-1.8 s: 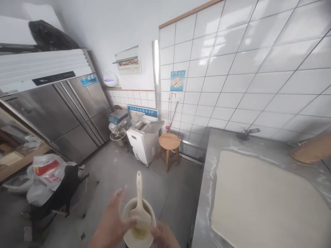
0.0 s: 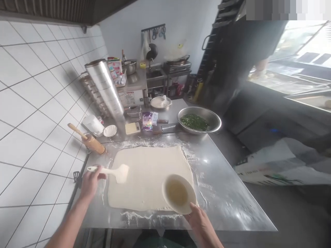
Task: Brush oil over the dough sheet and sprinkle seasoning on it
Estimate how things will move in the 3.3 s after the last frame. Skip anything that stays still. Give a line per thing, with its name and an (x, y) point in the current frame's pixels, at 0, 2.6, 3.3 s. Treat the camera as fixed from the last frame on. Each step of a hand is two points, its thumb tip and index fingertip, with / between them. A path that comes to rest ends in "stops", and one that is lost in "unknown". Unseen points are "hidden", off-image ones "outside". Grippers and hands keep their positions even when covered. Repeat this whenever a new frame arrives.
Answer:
white bowl of oil: (179, 194) outside (184, 201)
cream pastry brush: (110, 172) (155, 153) (166, 187)
left hand: (103, 165)/(104, 166) (154, 148)/(151, 148) (165, 180)/(163, 182)
right hand: (189, 201)/(182, 200) outside (201, 211)/(186, 211)

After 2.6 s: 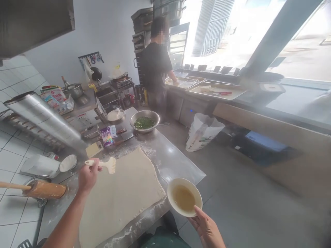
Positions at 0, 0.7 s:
white bowl of oil: (184, 197) (128, 191)
cream pastry brush: (102, 164) (112, 188)
left hand: (98, 160)/(99, 161) (109, 182)/(111, 185)
right hand: (194, 206)/(187, 206) (136, 190)/(133, 198)

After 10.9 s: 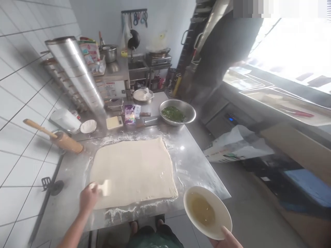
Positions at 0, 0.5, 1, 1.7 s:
white bowl of oil: hidden hidden (264, 244) (175, 194)
cream pastry brush: (100, 187) (173, 186) (171, 170) (124, 188)
left hand: (99, 182)/(100, 183) (176, 187)/(177, 188) (172, 176)/(175, 177) (115, 188)/(117, 182)

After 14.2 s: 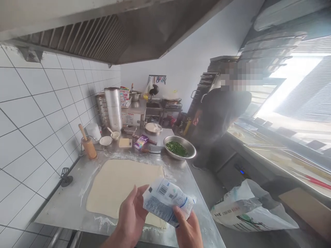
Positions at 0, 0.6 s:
white and blue seasoning bag: (168, 201) (158, 202)
left hand: (137, 186)/(149, 185) (130, 185)/(138, 184)
right hand: (176, 205)/(170, 196) (157, 200)/(161, 200)

